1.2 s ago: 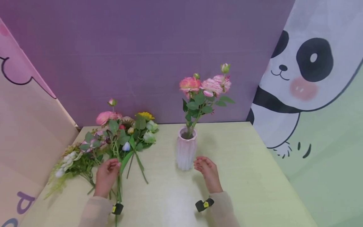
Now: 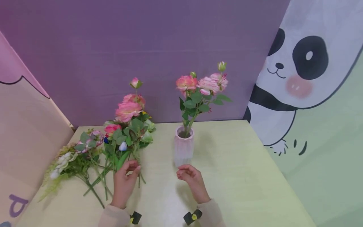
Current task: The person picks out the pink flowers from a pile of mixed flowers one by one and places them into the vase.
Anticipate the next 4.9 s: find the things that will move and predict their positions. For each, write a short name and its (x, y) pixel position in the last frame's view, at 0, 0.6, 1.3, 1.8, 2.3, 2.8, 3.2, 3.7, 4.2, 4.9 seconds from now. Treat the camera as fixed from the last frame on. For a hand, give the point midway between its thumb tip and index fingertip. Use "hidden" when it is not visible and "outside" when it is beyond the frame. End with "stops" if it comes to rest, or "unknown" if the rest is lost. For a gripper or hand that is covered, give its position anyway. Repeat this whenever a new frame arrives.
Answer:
coral-pink peony spray with bud: (133, 127) (150, 128) (174, 129) (183, 133) (194, 134) (203, 135) (213, 135) (224, 133) (227, 129) (231, 114)
left hand: (141, 164) (153, 166) (168, 170) (175, 172) (180, 171) (183, 173) (184, 174) (177, 178) (155, 172) (125, 169)
right hand: (180, 171) (175, 171) (173, 170) (176, 169) (179, 168) (184, 169) (189, 167) (195, 162) (198, 160) (202, 143)

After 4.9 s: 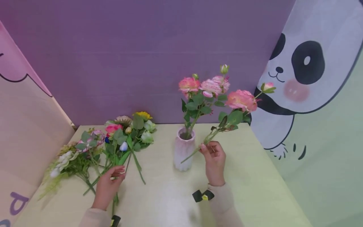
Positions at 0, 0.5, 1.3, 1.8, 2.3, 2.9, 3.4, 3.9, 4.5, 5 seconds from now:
coral-pink peony spray with bud: (233, 116) (238, 105) (242, 94) (242, 94) (234, 96) (219, 98) (212, 98) (211, 99) (214, 102) (217, 107)
left hand: (125, 169) (111, 170) (103, 172) (105, 172) (104, 173) (100, 173) (99, 173) (99, 173) stops
right hand: (204, 145) (208, 133) (209, 124) (208, 124) (203, 126) (198, 130) (196, 130) (196, 132) stops

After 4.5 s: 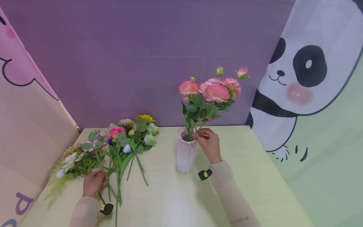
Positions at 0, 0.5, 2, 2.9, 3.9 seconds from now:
coral-pink peony spray with bud: (214, 105) (217, 109) (219, 112) stops
light pink peony spray with bud: (96, 146) (96, 145) (106, 141) (131, 139) (176, 152)
left hand: (105, 172) (105, 171) (119, 168) (144, 175) (174, 185)
right hand: (196, 134) (197, 135) (196, 161) (184, 174) (176, 180)

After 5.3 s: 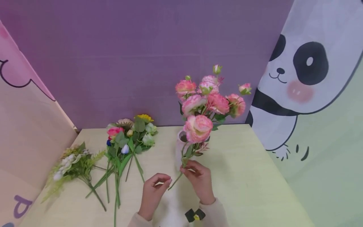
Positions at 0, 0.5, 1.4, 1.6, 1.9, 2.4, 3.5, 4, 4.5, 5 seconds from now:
light pink peony spray with bud: (196, 138) (213, 126) (237, 94) (240, 89) (241, 91) (233, 100) (222, 114) (225, 115) (225, 117) (230, 127)
left hand: (172, 178) (159, 178) (149, 177) (146, 177) (142, 174) (134, 170) (122, 165) (119, 165) (116, 168) (115, 172)
right hand: (183, 167) (195, 152) (204, 126) (207, 121) (208, 120) (202, 125) (195, 135) (196, 135) stops

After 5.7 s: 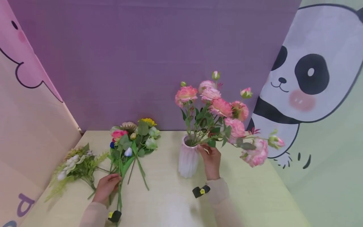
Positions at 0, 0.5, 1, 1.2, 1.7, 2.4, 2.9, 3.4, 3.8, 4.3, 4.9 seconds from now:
single deep pink rose: (120, 148) (125, 144) (130, 140) (134, 139) (145, 136) (160, 138) (169, 138) (174, 134) (186, 126) (194, 112) (202, 98)
left hand: (121, 176) (127, 174) (133, 172) (137, 171) (149, 176) (165, 179) (172, 179) (172, 176) (173, 169) (183, 160) (191, 154)
right hand: (200, 144) (199, 149) (199, 158) (196, 161) (182, 168) (167, 176) (169, 176) (174, 170) (182, 161) (188, 148) (191, 137)

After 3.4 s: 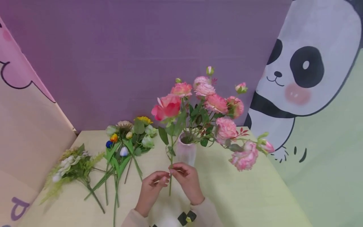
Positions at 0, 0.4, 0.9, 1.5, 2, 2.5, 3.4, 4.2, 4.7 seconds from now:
single deep pink rose: (170, 132) (181, 124) (189, 109) (196, 95) (204, 80) (203, 83) (169, 111) (179, 125) (179, 125)
left hand: (168, 174) (170, 167) (180, 157) (188, 151) stops
right hand: (171, 168) (178, 159) (184, 146) (186, 135) (189, 123) (191, 120) (182, 134) (188, 143) (201, 164)

